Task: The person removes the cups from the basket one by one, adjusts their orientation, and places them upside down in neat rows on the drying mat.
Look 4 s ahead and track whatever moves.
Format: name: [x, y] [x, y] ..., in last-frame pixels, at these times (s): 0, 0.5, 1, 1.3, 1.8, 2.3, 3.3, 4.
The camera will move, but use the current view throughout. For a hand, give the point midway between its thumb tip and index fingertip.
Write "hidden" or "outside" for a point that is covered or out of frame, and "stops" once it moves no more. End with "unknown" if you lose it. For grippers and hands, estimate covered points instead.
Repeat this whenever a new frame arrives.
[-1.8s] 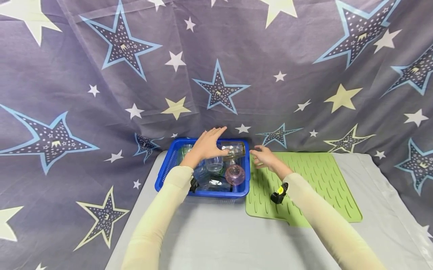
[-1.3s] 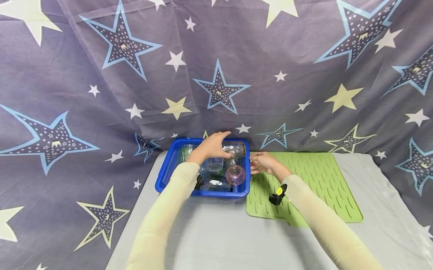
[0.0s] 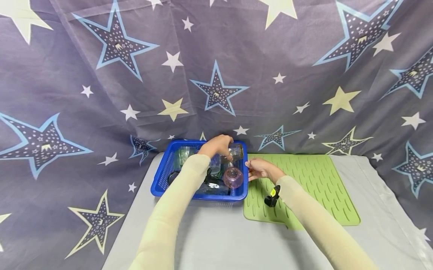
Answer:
yellow-tinted glass cup: [231, 152] [231, 152] [231, 151] [232, 152] [235, 150] [236, 149] [238, 138] [238, 133]
left hand: [227, 150] [227, 152] [227, 152] [226, 153] [229, 150] [230, 149] [231, 136] [230, 133]

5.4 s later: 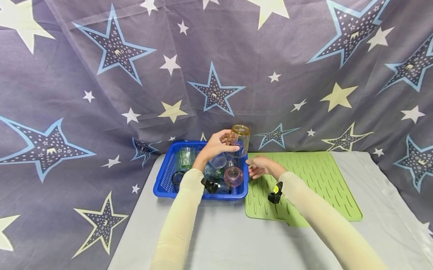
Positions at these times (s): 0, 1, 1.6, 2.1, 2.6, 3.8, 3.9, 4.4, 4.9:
yellow-tinted glass cup: [239, 141] [249, 142] [248, 143] [248, 143] [247, 142] [282, 131] [285, 131] [300, 136] [314, 140]
left hand: [232, 141] [241, 144] [242, 143] [243, 144] [242, 142] [234, 166] [234, 168] [230, 175] [230, 178]
right hand: [241, 164] [239, 130] [237, 138] [236, 138] [235, 136] [271, 122] [274, 122] [289, 126] [302, 131]

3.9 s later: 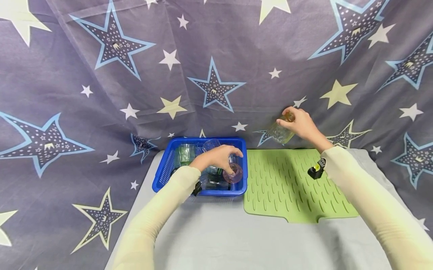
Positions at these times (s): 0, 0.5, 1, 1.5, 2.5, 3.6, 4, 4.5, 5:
yellow-tinted glass cup: [284, 128] [300, 133] [313, 137] [319, 143] [321, 155] [319, 157] stops
pink-tinted glass cup: [233, 173] [233, 173] [234, 172] [234, 173] [234, 172] [235, 168] [235, 166] [236, 163] [234, 159]
left hand: [233, 165] [230, 172] [229, 174] [229, 176] [229, 175] [232, 169] [233, 167] [233, 164] [231, 156]
right hand: [274, 119] [289, 123] [301, 128] [309, 136] [312, 147] [310, 151] stops

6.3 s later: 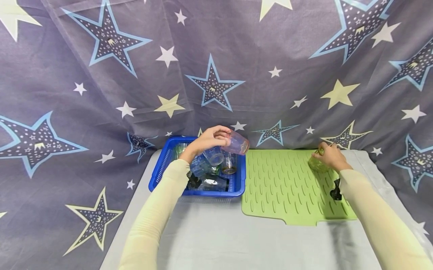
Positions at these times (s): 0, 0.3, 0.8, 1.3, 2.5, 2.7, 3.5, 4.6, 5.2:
yellow-tinted glass cup: [319, 160] [319, 160] [319, 160] [319, 160] [328, 150] stops
pink-tinted glass cup: [235, 143] [236, 142] [238, 138] [239, 132] [252, 128] [253, 129] [257, 131] [256, 129] [269, 125]
left hand: [224, 137] [225, 136] [225, 133] [225, 129] [236, 124] [239, 125] [244, 128] [241, 126] [230, 129]
right hand: [309, 152] [310, 152] [310, 152] [308, 143] [262, 118] [258, 120] [255, 122] [253, 120] [262, 116]

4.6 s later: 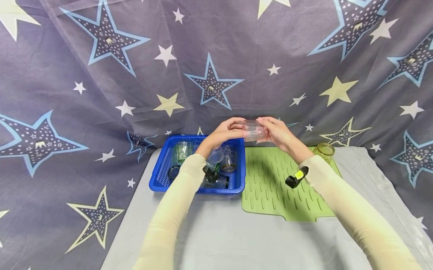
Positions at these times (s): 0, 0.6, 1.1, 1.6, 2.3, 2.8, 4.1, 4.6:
pink-tinted glass cup: [254, 130] [267, 127] [281, 124] [289, 128] [295, 134] [297, 137] [298, 152] [297, 154]
left hand: [239, 127] [228, 129] [220, 138] [213, 143] [210, 148] [209, 149] stops
right hand: [251, 121] [260, 117] [275, 115] [283, 119] [288, 125] [290, 132] [289, 145] [288, 149]

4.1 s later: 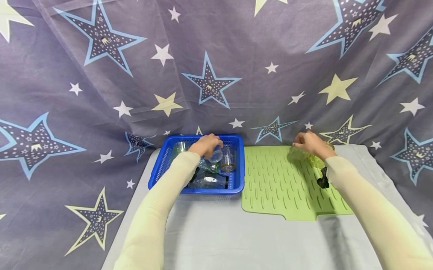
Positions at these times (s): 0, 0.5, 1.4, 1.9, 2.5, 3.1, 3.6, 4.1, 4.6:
clear pale-blue glass cup: [213, 152] [214, 152] [214, 152] [214, 151] [214, 151] [217, 148] [217, 147] [217, 145] [222, 143]
left hand: [210, 149] [210, 152] [211, 153] [208, 150] [209, 150] [213, 148] [213, 147] [213, 143] [216, 139]

